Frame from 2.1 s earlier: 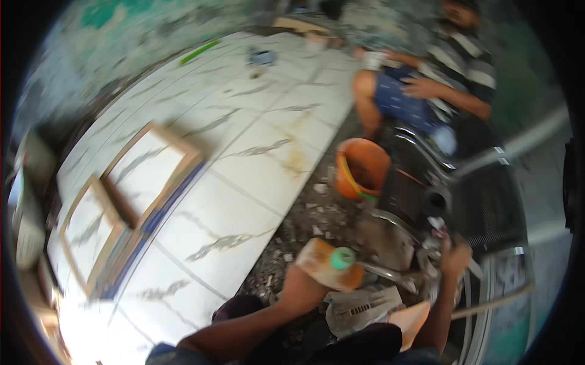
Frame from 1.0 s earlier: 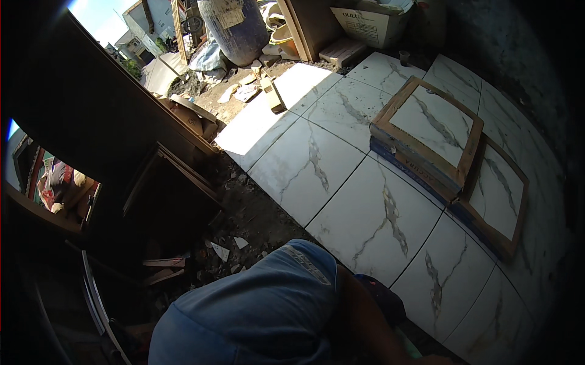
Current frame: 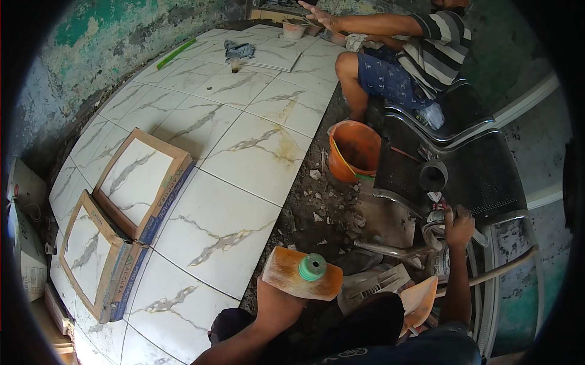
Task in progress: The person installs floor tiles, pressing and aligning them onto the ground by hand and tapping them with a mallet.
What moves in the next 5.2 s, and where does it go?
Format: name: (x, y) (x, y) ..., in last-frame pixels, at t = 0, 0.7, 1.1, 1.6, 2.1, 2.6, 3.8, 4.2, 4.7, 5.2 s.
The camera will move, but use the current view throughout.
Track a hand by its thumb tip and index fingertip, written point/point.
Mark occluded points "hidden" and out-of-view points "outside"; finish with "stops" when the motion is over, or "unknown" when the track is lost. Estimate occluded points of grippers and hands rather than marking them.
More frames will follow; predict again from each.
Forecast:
mallet with green handle: (303, 275) (335, 282) (339, 293) (334, 293) (338, 293) (328, 300) (343, 293) (342, 295) (338, 294) (313, 277)
left hand: (314, 282)/(303, 265) (344, 289)/(329, 263) (349, 297)/(337, 272) (346, 294)/(335, 272) (350, 295)/(339, 268) (356, 304)/(339, 271) (350, 295)/(340, 263) (349, 295)/(341, 266) (353, 302)/(339, 271) (326, 283)/(323, 254)
right hand: (448, 211)/(456, 210) (452, 205)/(459, 213) (455, 204)/(461, 210) (456, 204)/(461, 211) (457, 203)/(461, 210) (456, 203)/(461, 209) (456, 204)/(460, 212) (456, 204)/(461, 209) (456, 205)/(461, 210) (380, 283)/(369, 229)

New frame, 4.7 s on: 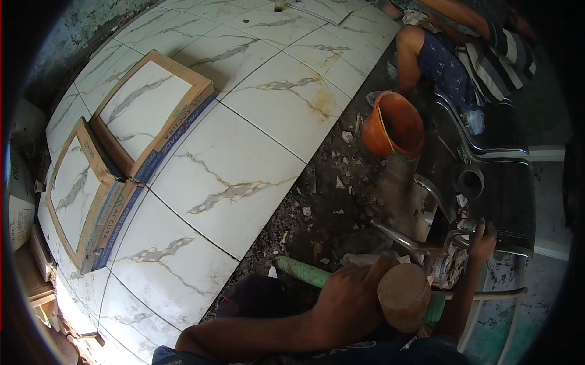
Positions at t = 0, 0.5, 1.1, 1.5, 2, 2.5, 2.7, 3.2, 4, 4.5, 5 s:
mallet with green handle: (382, 292) (349, 263) (377, 222) (345, 203) (336, 209) stops
left hand: (393, 303)/(390, 266) (361, 272)/(370, 240) (245, 227)/(231, 199) (177, 206)/(157, 192) (167, 194)/(151, 182) (166, 195)/(148, 185) (165, 195)/(146, 186) (161, 196)/(146, 188) (176, 205)/(156, 194) (237, 264)/(219, 244) (173, 308)/(159, 316)
right hand: (483, 220)/(484, 226) (420, 285)/(416, 221) (381, 234)/(382, 204) (338, 225)/(332, 202) (283, 194)/(289, 170) (282, 132)/(301, 116) (299, 121)/(317, 110) (318, 125)/(337, 122) (288, 185)/(305, 171) (269, 223)/(278, 200) (318, 190)/(321, 171)

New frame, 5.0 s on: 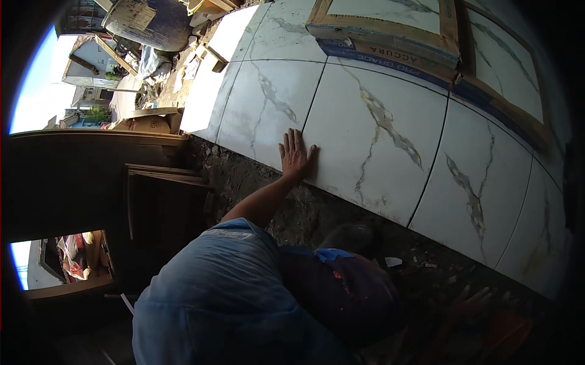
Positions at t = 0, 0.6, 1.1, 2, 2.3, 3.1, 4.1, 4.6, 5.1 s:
left hand: (317, 149)/(297, 132) (301, 146)/(281, 132) (323, 122)/(305, 104) (337, 87)/(316, 73) (345, 69)/(316, 59) (341, 65)/(313, 57) (428, 133)/(416, 107) (429, 136)/(417, 109) (433, 127)/(415, 100)
right hand: (471, 286)/(488, 287) (468, 284)/(487, 280) (478, 245)/(496, 240) (485, 179)/(508, 184) (482, 149)/(508, 159) (467, 264)/(471, 282) outside outside outside

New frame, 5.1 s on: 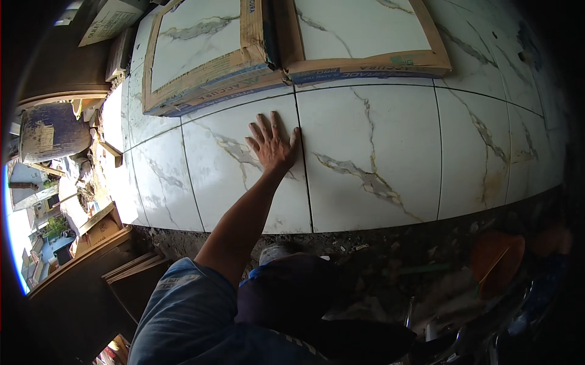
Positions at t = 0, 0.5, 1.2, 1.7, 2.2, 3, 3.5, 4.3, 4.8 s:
left hand: (295, 128)/(267, 112) (292, 113)/(257, 100) (295, 109)/(258, 96) (295, 109)/(260, 99) (295, 110)/(260, 99) (294, 113)/(259, 100) (283, 112)/(253, 99) unknown
right hand: outside outside outside (456, 310)/(463, 310) (458, 301)/(464, 302) (460, 319)/(464, 320) outside stops

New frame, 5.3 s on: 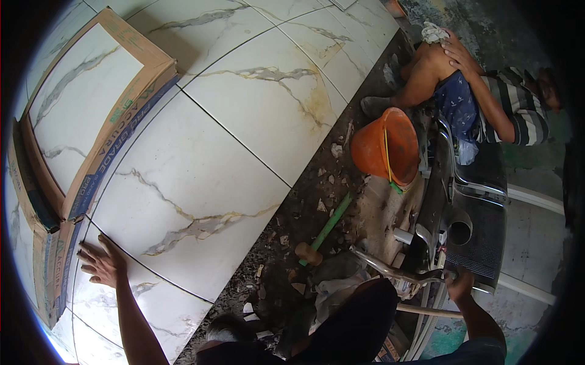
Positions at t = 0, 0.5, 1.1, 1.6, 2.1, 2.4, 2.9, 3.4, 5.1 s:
right hand: (445, 274)/(455, 274) (445, 270)/(455, 275) (446, 267)/(455, 268) (447, 261)/(458, 256) (450, 257)/(463, 253) (450, 259)/(461, 256) (449, 259)/(459, 257) (451, 258)/(460, 259) (415, 234)/(425, 225)

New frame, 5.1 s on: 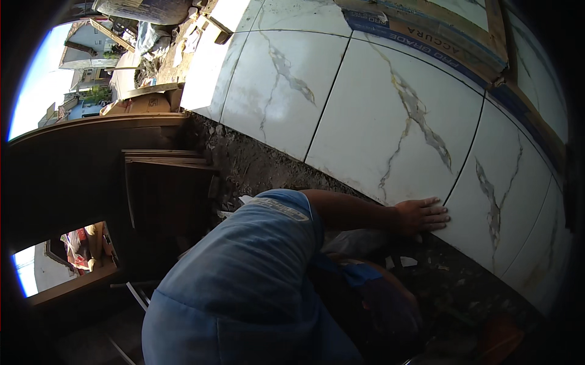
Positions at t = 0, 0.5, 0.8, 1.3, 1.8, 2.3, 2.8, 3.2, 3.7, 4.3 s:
left hand: (421, 242)/(445, 225) (425, 248)/(450, 224) (419, 246)/(442, 220) (428, 248)/(454, 228) (455, 262)/(480, 246) (473, 275)/(496, 260) (496, 280)/(517, 270) (506, 279)/(525, 270) (506, 292)/(518, 285) (386, 266)/(406, 272)

